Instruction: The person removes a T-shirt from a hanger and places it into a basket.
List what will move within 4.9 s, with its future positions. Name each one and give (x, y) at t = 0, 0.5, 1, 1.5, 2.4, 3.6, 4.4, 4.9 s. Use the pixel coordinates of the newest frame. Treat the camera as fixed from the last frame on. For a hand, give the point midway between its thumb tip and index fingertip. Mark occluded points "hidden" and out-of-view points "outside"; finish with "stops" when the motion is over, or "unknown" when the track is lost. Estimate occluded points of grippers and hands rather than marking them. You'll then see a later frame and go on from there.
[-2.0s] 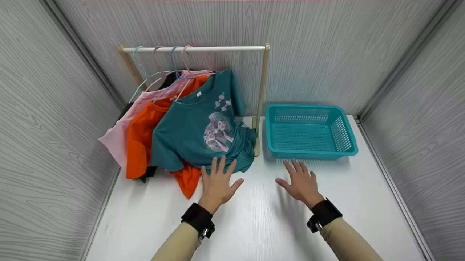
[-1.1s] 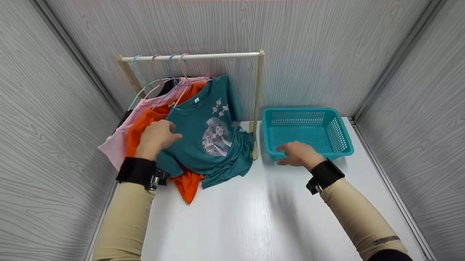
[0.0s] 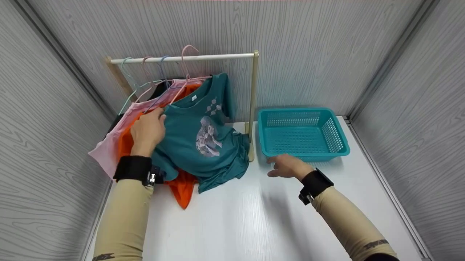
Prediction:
teal printed T-shirt: (200, 134) (196, 151) (199, 161) (222, 164) (246, 176) (238, 181) (243, 184) (237, 192)
light pink hanger: (186, 81) (191, 107) (201, 131) (229, 126) (238, 144) (238, 141) (243, 141) (233, 133)
left hand: (161, 111) (150, 127) (155, 139) (185, 136) (233, 143) (229, 140) (237, 133) (226, 122)
right hand: (264, 165) (262, 149) (243, 139) (262, 143) (282, 151) (260, 161) (229, 198) (234, 216)

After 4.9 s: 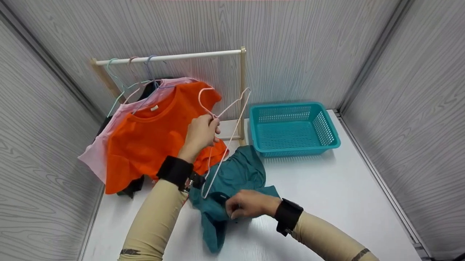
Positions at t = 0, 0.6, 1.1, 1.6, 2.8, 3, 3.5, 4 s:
teal printed T-shirt: (231, 188) (229, 193) (229, 193) (229, 193) (229, 195) (232, 198) (247, 186) (283, 137)
light pink hanger: (224, 130) (207, 132) (211, 102) (223, 103) (224, 99) stops
left hand: (217, 120) (207, 122) (210, 82) (222, 84) (205, 166) (205, 170) (208, 174) (206, 177)
right hand: (228, 213) (239, 197) (252, 197) (255, 199) (234, 204) (238, 205) (254, 171) (285, 102)

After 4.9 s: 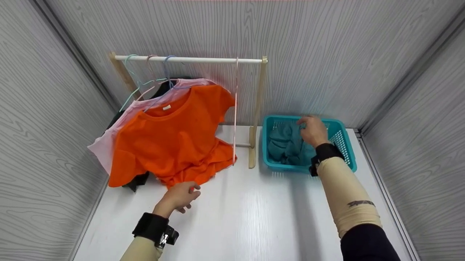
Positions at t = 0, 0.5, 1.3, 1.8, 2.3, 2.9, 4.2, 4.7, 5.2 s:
orange T-shirt: (173, 136) (173, 136) (188, 139) (189, 136) (186, 153) (196, 174) (254, 207) (250, 205) (249, 203)
blue hanger: (171, 88) (171, 88) (175, 89) (176, 80) (185, 108) (205, 167) (261, 173) (245, 177) (245, 176)
left hand: (198, 188) (178, 152) (159, 117) (158, 103) (153, 125) (173, 162) (253, 174) (235, 180) (229, 180)
right hand: (298, 123) (288, 163) (283, 198) (281, 198) (277, 201) (267, 193) (284, 178) (299, 176) (299, 179)

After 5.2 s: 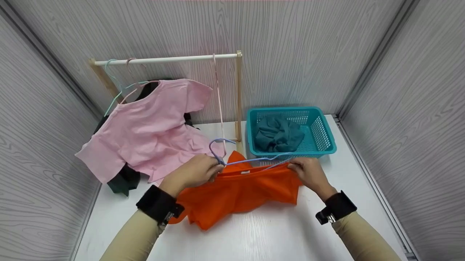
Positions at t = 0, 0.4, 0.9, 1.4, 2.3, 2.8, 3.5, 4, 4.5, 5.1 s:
orange T-shirt: (240, 191) (236, 199) (230, 209) (230, 215) (231, 204) stops
blue hanger: (232, 164) (243, 158) (252, 154) (252, 156) (180, 165) (186, 133) (200, 101) (205, 103) stops
left hand: (218, 169) (233, 161) (249, 149) (249, 151) (179, 160) (187, 116) (200, 81) (198, 95) (185, 146) (191, 185)
right hand: (284, 162) (256, 170) (229, 191) (230, 202) (261, 188) (264, 190) (269, 192) (263, 194) (243, 184) (223, 204)

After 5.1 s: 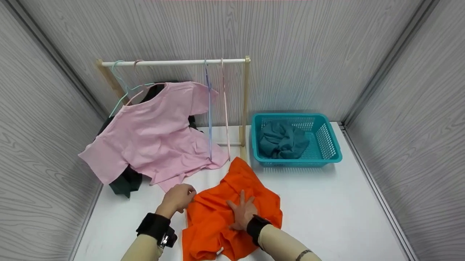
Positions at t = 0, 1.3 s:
orange T-shirt: (231, 212) (266, 191)
right hand: (225, 210) (273, 168)

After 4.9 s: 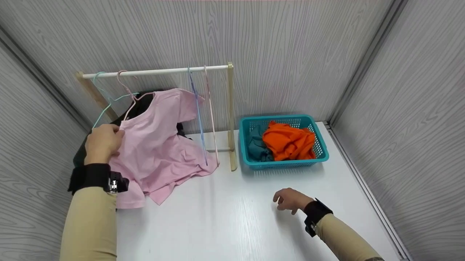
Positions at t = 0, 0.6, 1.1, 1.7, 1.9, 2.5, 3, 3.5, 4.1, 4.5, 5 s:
pink T-shirt: (153, 144) (150, 141) (150, 158) (161, 174) (170, 176) (208, 193) (218, 200) (222, 202) stops
dusty pink hanger: (135, 101) (132, 92) (140, 122) (162, 166) (166, 180) (216, 186) (227, 182) (226, 186) (218, 188) (215, 188) (225, 181)
left hand: (119, 126) (113, 115) (113, 147) (130, 181) (134, 188) (182, 188) (205, 183) (224, 185) (201, 186) (196, 185) (210, 181)
right hand: (273, 202) (272, 206) (270, 208) (268, 209) (263, 203) (241, 182) (251, 183) (248, 184) (268, 183) (269, 184) (254, 184)

